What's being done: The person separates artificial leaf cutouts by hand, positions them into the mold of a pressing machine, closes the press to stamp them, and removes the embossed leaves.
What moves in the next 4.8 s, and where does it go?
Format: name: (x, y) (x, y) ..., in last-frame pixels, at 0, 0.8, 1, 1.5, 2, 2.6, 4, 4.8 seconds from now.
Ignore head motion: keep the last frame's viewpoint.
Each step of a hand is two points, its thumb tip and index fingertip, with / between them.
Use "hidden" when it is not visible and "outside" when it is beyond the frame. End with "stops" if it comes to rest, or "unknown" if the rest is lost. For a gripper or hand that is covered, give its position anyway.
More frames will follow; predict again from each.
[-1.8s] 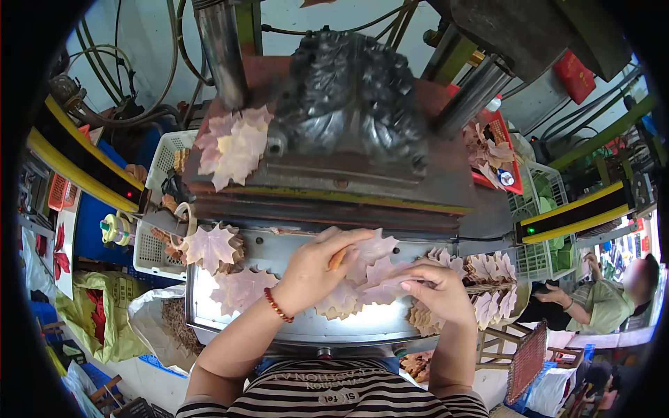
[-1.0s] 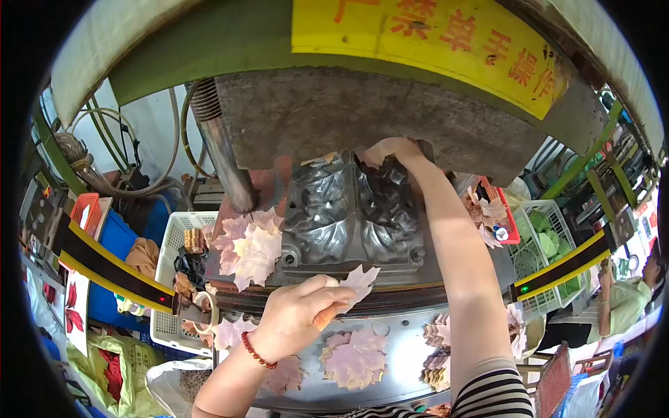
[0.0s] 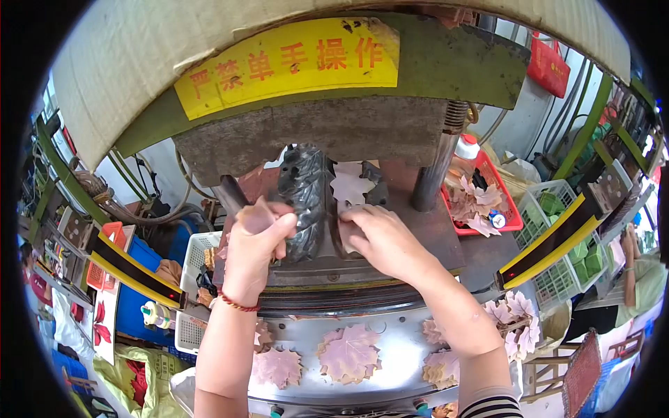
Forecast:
bunch of small orange-pink leaf cutouts: (257, 218) (242, 232) (246, 213) (234, 208) (245, 201) (246, 211) (218, 211) (294, 198)
pink maple leaf cutout: hidden hidden hidden hidden (262, 209) (261, 198) (268, 195) hidden
pink maple leaf cutout: hidden hidden hidden hidden hidden (250, 227) (280, 235) hidden
left hand: (288, 219)/(286, 217) (254, 224)/(266, 209) (258, 213)/(259, 200) (244, 206)/(247, 194) (257, 196)/(257, 194) (255, 209)/(254, 201) (236, 198)/(241, 199) (319, 199)/(323, 209)
right hand: (354, 239)/(347, 219) (346, 149)/(352, 134) (325, 145)/(329, 124) (300, 124)/(313, 115) (268, 180)/(280, 170) (255, 181)/(268, 174) (340, 167)/(344, 151) (332, 163)/(334, 154)

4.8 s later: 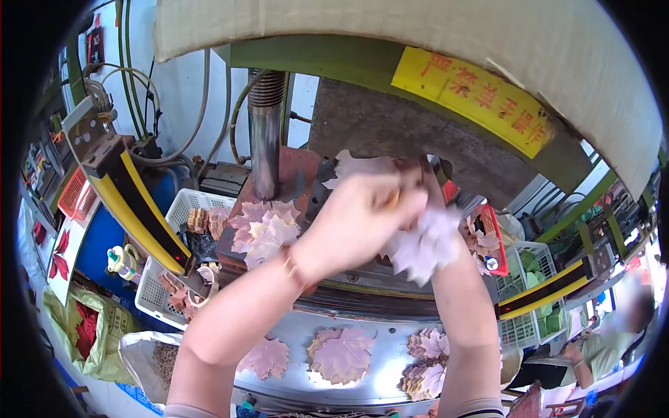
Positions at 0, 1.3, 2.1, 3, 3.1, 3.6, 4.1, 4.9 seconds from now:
bunch of small orange-pink leaf cutouts: (391, 199) hidden outside (449, 372) (446, 374) (336, 404) (335, 345) (332, 348)
embossed pink leaf sprig: (420, 235) (350, 368) (365, 367) (477, 359) (482, 358) (466, 358) stops
pink maple leaf cutout: hidden hidden hidden hidden hidden (345, 346) (386, 365) (404, 351)
left hand: (422, 208)/(412, 217) (299, 391)/(298, 384) (302, 402)/(303, 396) (445, 366)/(456, 359) (445, 368)/(458, 361) (347, 394)/(353, 390) (338, 344)/(340, 334) (339, 351)/(336, 340)
right hand: (391, 172)/(391, 164) (375, 400)/(379, 392) (390, 375)/(388, 360) (505, 354)/(503, 344) (513, 354)/(515, 342) (359, 347)/(375, 320) (388, 368)/(391, 363) (406, 353)/(406, 345)

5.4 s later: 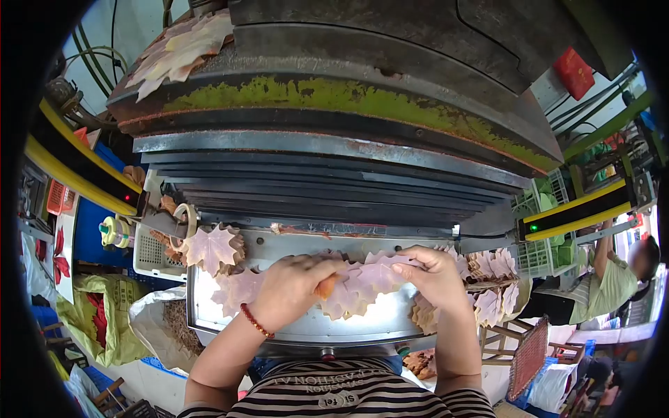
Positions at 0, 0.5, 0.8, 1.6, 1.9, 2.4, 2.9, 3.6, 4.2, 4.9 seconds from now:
bunch of small orange-pink leaf cutouts: (325, 286) (327, 289) (355, 238) (320, 163) (300, 123) (242, 132) (220, 114) (234, 91) (230, 97) (239, 101)
pink maple leaf cutout: (382, 272) (397, 157) (385, 62) (380, 77) (379, 85) stops
pink maple leaf cutout: hidden (354, 277) (389, 194) (376, 135) (372, 124) (384, 126) stops
pink maple leaf cutout: hidden hidden hidden hidden hidden hidden (249, 101) (271, 80) (307, 33) (327, 52)
pink maple leaf cutout: hidden hidden hidden hidden hidden hidden hidden hidden (267, 120) (320, 72)
left hand: (326, 281)/(340, 266) (325, 278)/(351, 260) (344, 233)/(379, 206) (355, 156)/(365, 137) (336, 124)/(333, 106) (268, 124)/(276, 98) (247, 110)/(255, 97) (247, 86)/(251, 80) (251, 90)/(258, 88) (251, 103)/(258, 96)
right hand: (392, 269)/(390, 259) (426, 148)/(417, 133) (406, 45)/(408, 34) (394, 76)/(402, 65) (386, 116)/(394, 106) (387, 107)/(386, 81) (387, 51)/(386, 43) (293, 42)/(305, 41) (302, 30)/(312, 32) (305, 39)/(328, 35)

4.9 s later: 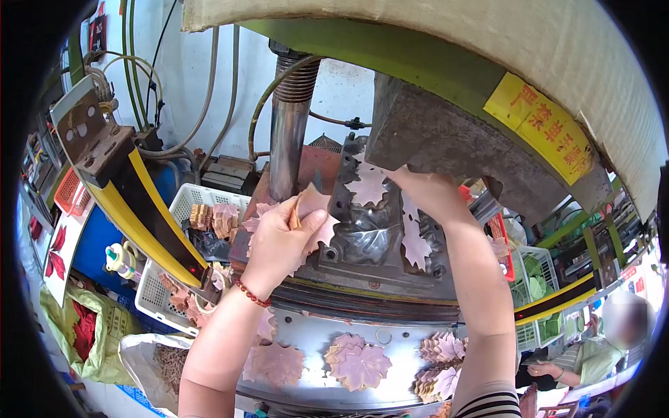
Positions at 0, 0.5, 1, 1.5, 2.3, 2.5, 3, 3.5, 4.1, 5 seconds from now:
bunch of small orange-pink leaf cutouts: (307, 207) (273, 208) (332, 201) (319, 314) outside (298, 417) (296, 416) outside outside (471, 371)
embossed pink leaf sprig: hidden hidden hidden (423, 175) (366, 375) (348, 377) (348, 377) (348, 377) (411, 372) (485, 359)
pink maple leaf cutout: (321, 227) (370, 233) (375, 238) (375, 238) (375, 238) (375, 238) hidden hidden hidden hidden
left hand: (320, 214)/(322, 205) (297, 200)/(307, 209) (363, 205)/(370, 209) (423, 179)/(424, 172) (316, 416)/(318, 407) (304, 411)/(304, 402) (306, 408)/(301, 398) (304, 409)/(303, 402) (362, 407)/(379, 398) (472, 365)/(478, 360)
right hand: (376, 171)/(385, 162) (383, 206)/(387, 196) (424, 158)/(415, 155) (422, 174)/(419, 164) (409, 394)/(410, 379) (396, 402)/(402, 394) (394, 404)/(401, 398) (417, 403)/(427, 398) (467, 388)/(471, 378) (518, 358)/(521, 351)

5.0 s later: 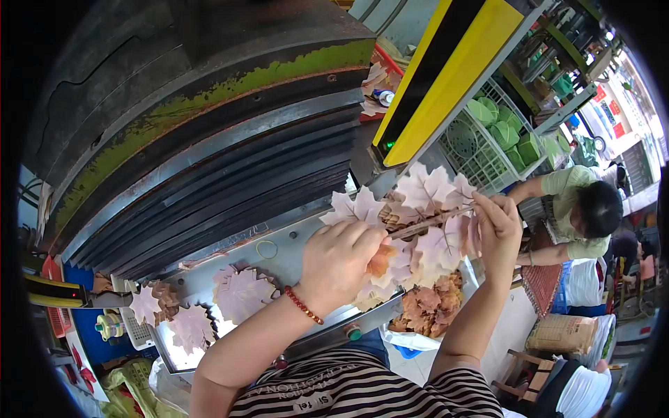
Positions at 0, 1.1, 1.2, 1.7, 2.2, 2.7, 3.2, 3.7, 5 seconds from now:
bunch of small orange-pink leaf cutouts: (379, 260) (263, 359) (242, 354) (225, 300) (221, 299) (215, 297) (173, 244) (161, 185) (90, 176)
embossed pink leaf sprig: (413, 228) (316, 266) stops
pink maple leaf cutout: hidden (250, 293) (251, 288) (265, 273) (252, 288) (216, 208) (189, 76) (194, 98) (155, 125)
pink maple leaf cutout: hidden hidden hidden hidden hidden (247, 294) (207, 231) (194, 171) (182, 148)
left hand: (379, 249)/(380, 240) (266, 346)/(268, 331) (247, 342)/(247, 329) (230, 294)/(221, 275) (227, 292)/(223, 283) (221, 288)/(213, 282) (178, 236)/(171, 226) (164, 177)/(154, 172) (97, 166)/(106, 158)
right hand: (471, 211)/(470, 200) (261, 295)/(264, 264) (256, 288)/(265, 262) (267, 266)/(264, 256) (258, 293)/(251, 284) (213, 204)/(209, 194) (171, 67)/(177, 57) (185, 83)/(190, 67) (151, 75)/(165, 65)

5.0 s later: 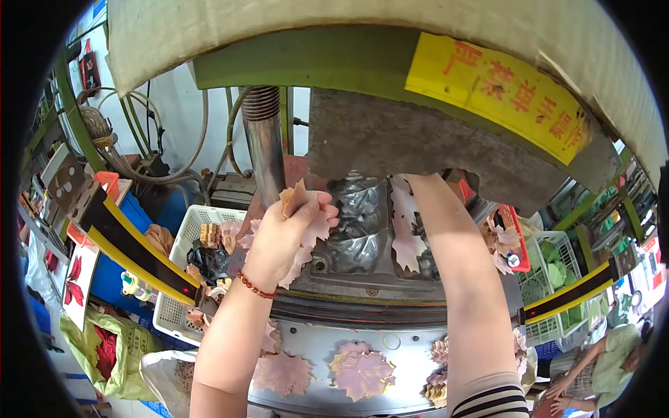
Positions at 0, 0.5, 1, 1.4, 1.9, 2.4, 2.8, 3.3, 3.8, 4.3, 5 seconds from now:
bunch of small orange-pink leaf cutouts: (295, 200) (310, 205) (301, 213) (284, 226) (293, 237) (289, 217) (312, 200) (310, 324) outside outside outside
embossed pink leaf sprig: hidden hidden hidden hidden hidden hidden hidden (436, 187) (419, 370) (382, 390) (382, 390)
pink maple leaf cutout: hidden (331, 220) (354, 189) (352, 191) (353, 191) (360, 190) (360, 190) (360, 190) (360, 190) (360, 190) hidden
pink maple leaf cutout: hidden hidden (314, 235) (350, 243) (356, 239) (356, 239) (356, 239) (356, 239) (356, 239) (356, 239) hidden
left hand: (316, 201)/(325, 199) (330, 201)/(327, 205) (322, 212)/(321, 214) (307, 222)/(307, 227) (316, 234)/(312, 233) (304, 217)/(315, 214) (336, 194)/(337, 194) (416, 162)/(410, 174) outside/(342, 413) (315, 417)/(317, 410) (318, 415)/(319, 408)
right hand: (372, 142)/(382, 140) (330, 188)/(339, 177) (352, 178)/(363, 166) (358, 218)/(366, 211) (359, 193)/(358, 184) (380, 169)/(356, 174) (402, 155)/(384, 166) (402, 174)/(404, 178) (442, 348)/(436, 332) (401, 407)/(403, 401) (403, 406)/(404, 400)

